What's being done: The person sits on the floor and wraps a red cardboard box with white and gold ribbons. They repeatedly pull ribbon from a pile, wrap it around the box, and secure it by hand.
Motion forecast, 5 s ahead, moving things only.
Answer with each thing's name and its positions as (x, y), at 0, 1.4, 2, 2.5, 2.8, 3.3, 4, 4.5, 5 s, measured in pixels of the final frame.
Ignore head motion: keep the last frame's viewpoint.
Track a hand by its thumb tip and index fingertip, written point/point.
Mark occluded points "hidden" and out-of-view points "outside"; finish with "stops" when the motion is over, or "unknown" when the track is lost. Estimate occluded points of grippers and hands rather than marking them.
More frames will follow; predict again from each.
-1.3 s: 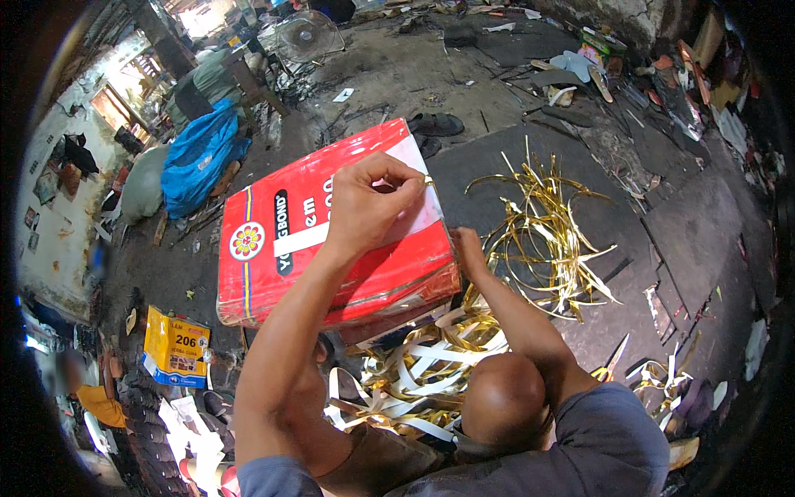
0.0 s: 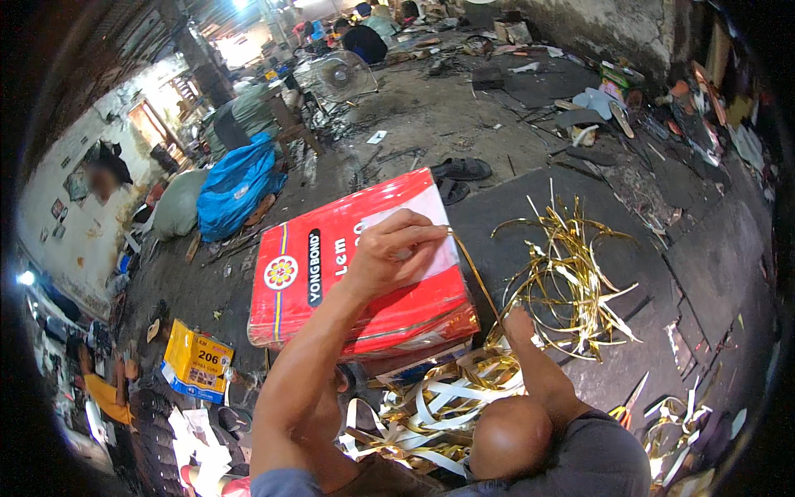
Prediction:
white and gold ribbon strip: hidden (464, 384) (324, 271) (323, 276) (325, 276) (325, 269) (332, 268) (338, 275) (341, 272)
left hand: (431, 245)/(445, 233) (456, 395)/(448, 386) (247, 290)/(244, 280) (433, 244)/(425, 229) (436, 251)/(431, 243) (440, 241)/(438, 237) (440, 237)/(438, 231) (446, 232)/(446, 234) (450, 227)/(450, 228)
right hand: (514, 315)/(518, 314) (488, 345)/(478, 321) (423, 255)/(429, 251) (439, 241)/(446, 224) (449, 248)/(450, 237) (458, 239)/(455, 226) (460, 218)/(476, 220) (465, 222)/(467, 234) (455, 180)/(471, 197)

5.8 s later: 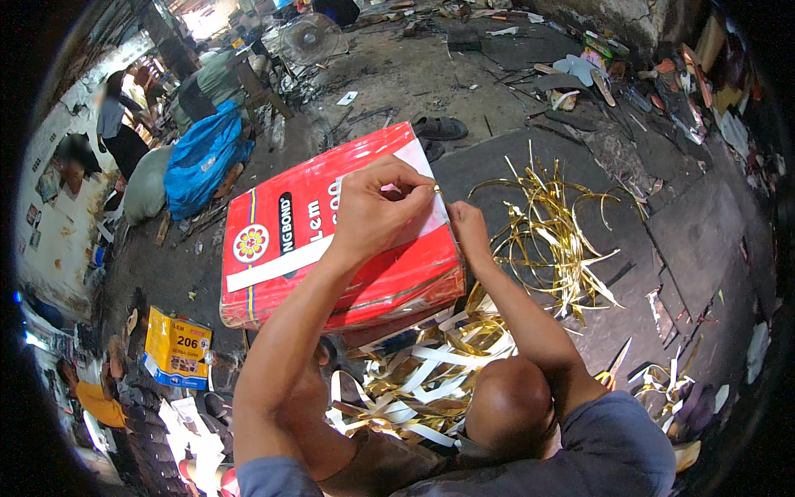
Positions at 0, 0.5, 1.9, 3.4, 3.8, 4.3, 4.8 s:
white and gold ribbon strip: (320, 250) (440, 222) (591, 242) hidden hidden hidden hidden
white and gold ribbon strip: hidden hidden hidden (320, 288) (289, 297) (311, 239) (297, 230)
left hand: (426, 189)/(429, 187) (422, 190)/(423, 187) (454, 367)/(452, 357) (226, 246)/(219, 240) (239, 263)/(241, 260) (218, 225)/(210, 212) (417, 195)/(409, 186)
right hand: (446, 207)/(446, 214) (457, 268)/(463, 266) (602, 239)/(597, 240) (367, 306)/(384, 259) (271, 335)/(269, 304) (402, 211)/(409, 198) (426, 188)/(432, 176)

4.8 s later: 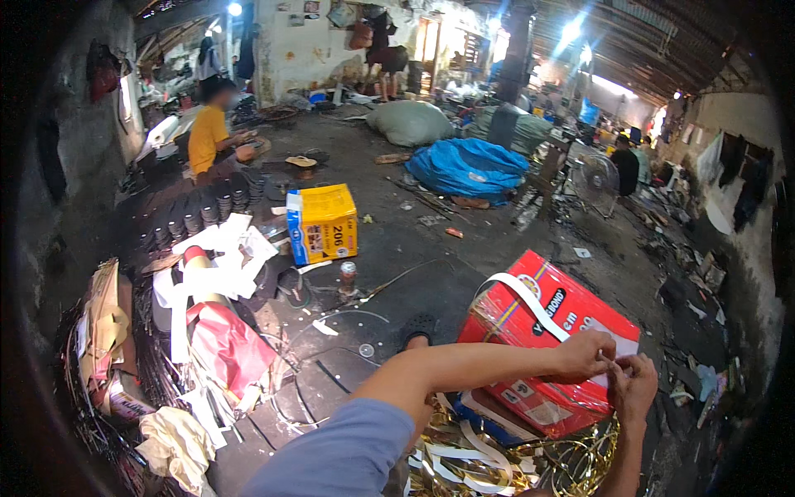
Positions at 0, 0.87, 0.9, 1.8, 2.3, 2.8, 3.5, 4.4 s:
white and gold ribbon strip: (537, 308) (531, 316) (535, 319) (543, 327) (545, 333) (537, 332) (532, 339) (563, 405)
left hand: (608, 366)/(607, 358) (603, 370)/(601, 366) (604, 370)/(601, 365) (616, 372)/(610, 370) stops
right hand: (614, 368)/(622, 365) (611, 380)/(616, 373) (612, 379)/(617, 373) (629, 364)/(618, 381) (635, 377)/(619, 389) (628, 361)/(619, 371) (576, 394)/(568, 399) (518, 440)/(516, 444)

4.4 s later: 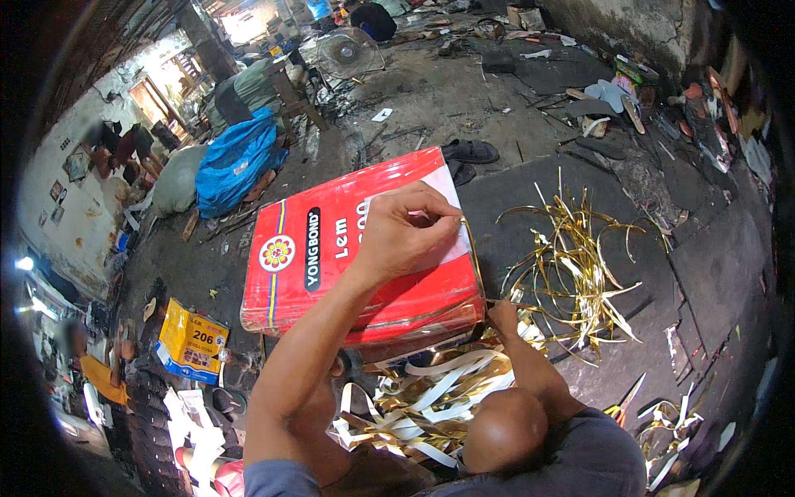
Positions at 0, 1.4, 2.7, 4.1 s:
white and gold ribbon strip: hidden (470, 369) (307, 270) (324, 256)
left hand: (452, 221)/(453, 217) (490, 390)/(494, 350) (367, 238)/(362, 202) (447, 227)/(440, 221)
right hand: (491, 308)/(495, 311) (480, 374)/(478, 366) (431, 219)/(432, 204) (460, 228)/(457, 209)

